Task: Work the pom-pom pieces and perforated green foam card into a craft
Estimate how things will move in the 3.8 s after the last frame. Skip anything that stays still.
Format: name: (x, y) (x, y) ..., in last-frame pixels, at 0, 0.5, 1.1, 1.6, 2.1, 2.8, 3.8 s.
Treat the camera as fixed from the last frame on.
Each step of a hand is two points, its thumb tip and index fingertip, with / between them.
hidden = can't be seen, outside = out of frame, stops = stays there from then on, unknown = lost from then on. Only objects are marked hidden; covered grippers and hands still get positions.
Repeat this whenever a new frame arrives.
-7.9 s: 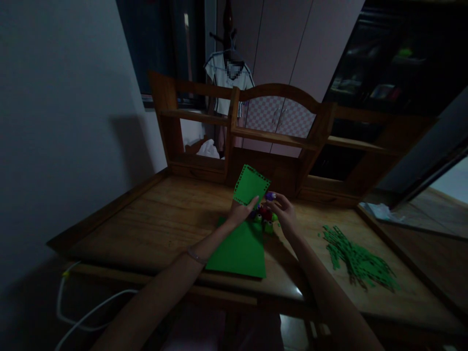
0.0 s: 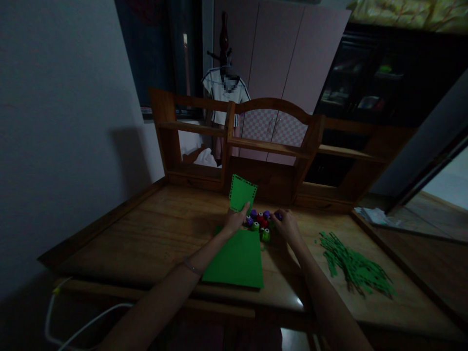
green googly-eyed craft punch: (271, 223) (271, 223) (271, 223) (271, 223) (271, 223) (272, 220) (271, 205)
right hand: (273, 214)/(274, 216) (274, 214)/(273, 213) (275, 213)/(274, 210) (269, 217)/(271, 219) (269, 220)/(272, 220) (270, 222)/(273, 222) (269, 210)/(271, 206)

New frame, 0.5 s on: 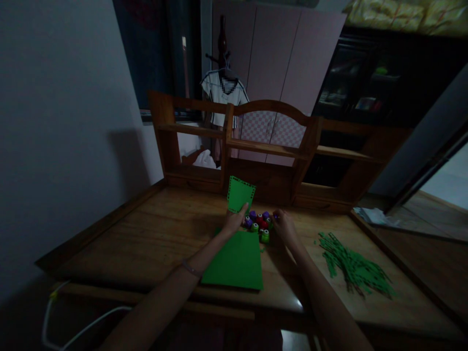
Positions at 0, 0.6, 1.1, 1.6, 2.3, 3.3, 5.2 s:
green googly-eyed craft punch: (270, 224) (270, 224) (270, 224) (270, 224) (271, 221) (270, 206) (264, 210)

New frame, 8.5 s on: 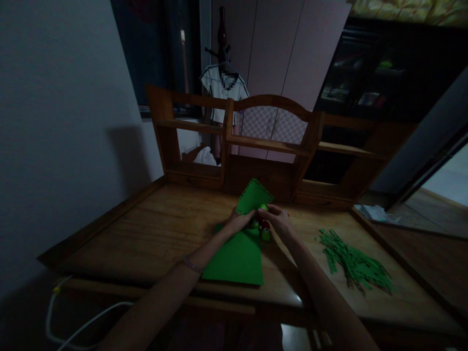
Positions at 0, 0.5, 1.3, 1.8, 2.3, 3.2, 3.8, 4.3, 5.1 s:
right hand: (262, 211)/(261, 210) (261, 212)/(260, 212) (261, 212)/(261, 212) (262, 213)/(261, 211) (261, 212)/(260, 210) (260, 212)/(260, 209) (261, 210)/(259, 208) (264, 208)/(261, 206) (271, 204)/(263, 207)

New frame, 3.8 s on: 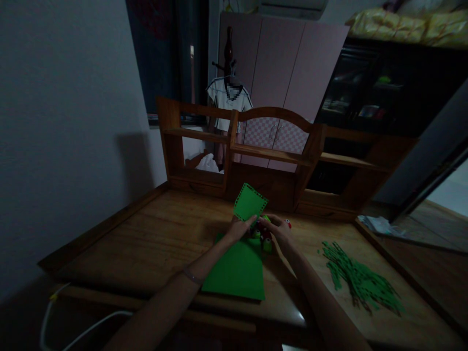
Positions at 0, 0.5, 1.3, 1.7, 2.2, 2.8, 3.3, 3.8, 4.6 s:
left hand: (256, 216)/(256, 216) (258, 218)/(257, 219) (260, 218)/(258, 223) (260, 219)/(258, 222) (260, 219)/(258, 220) (260, 219)/(258, 222) (259, 217)/(257, 223) (257, 216)/(252, 228) unknown
right hand: (263, 220)/(261, 218) (267, 218)/(263, 216) (273, 213)/(265, 217) (274, 213)/(266, 218) (275, 212)/(267, 218) (269, 216)/(267, 213) (266, 219)/(263, 216) stops

